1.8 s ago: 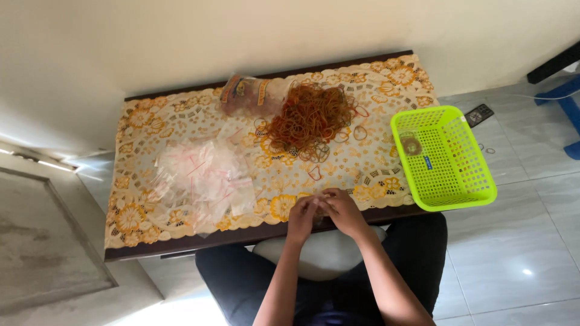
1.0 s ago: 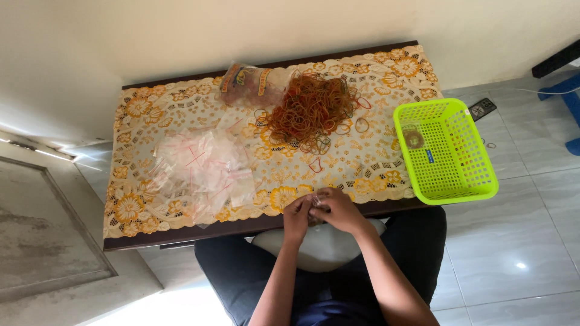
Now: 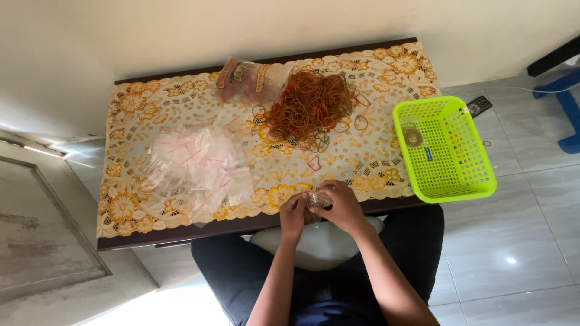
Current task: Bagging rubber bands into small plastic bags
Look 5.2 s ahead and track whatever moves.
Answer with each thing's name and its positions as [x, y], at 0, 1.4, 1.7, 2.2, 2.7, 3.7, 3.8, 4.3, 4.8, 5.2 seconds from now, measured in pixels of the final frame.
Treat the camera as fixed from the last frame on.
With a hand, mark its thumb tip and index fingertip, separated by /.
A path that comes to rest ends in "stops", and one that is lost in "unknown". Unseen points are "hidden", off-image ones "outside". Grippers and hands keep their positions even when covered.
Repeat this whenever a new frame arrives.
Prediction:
left hand: [304, 194]/[309, 193] [306, 194]/[313, 194] [309, 196]/[315, 197] [307, 195]/[315, 196] [299, 193]/[307, 195] [318, 202]/[315, 198] [317, 202]/[315, 198] [313, 202]/[313, 198] stops
right hand: [311, 209]/[317, 197] [313, 204]/[313, 207] [306, 220]/[312, 215] [313, 213]/[316, 205] [323, 200]/[324, 196] [317, 200]/[317, 197] [317, 200]/[316, 197] [318, 202]/[316, 200] [325, 198]/[324, 196] [320, 197]/[319, 195]

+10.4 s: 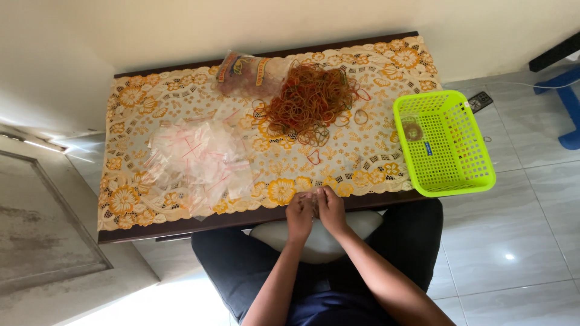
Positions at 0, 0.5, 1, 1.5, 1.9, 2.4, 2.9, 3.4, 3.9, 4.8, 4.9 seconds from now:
small clear plastic bag of rubber bands: [313, 202] [312, 204] [313, 196] [315, 202] [359, 176] [461, 129] [445, 125] [444, 118] [441, 119] stops
left hand: [306, 194]/[312, 194] [302, 195]/[309, 196] [319, 200]/[318, 200] [310, 197]/[313, 205] [355, 167]/[353, 174] [453, 150]/[451, 138] [435, 153]/[435, 134] [434, 152]/[434, 128] [438, 144]/[436, 127] stops
right hand: [322, 188]/[317, 197] [319, 187]/[315, 200] [326, 184]/[320, 194] [322, 185]/[317, 186] [369, 172]/[365, 168] [472, 133]/[479, 126] [431, 149]/[437, 131] [436, 140]/[439, 124] [436, 135]/[439, 125] stops

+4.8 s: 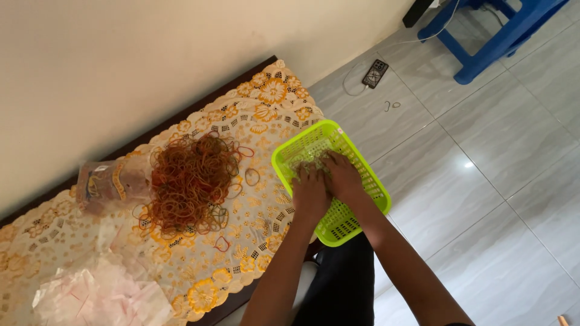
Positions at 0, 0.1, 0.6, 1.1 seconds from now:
right hand: [323, 172]/[323, 160] [323, 172]/[322, 159] [323, 174]/[321, 160] [330, 188]/[323, 166]

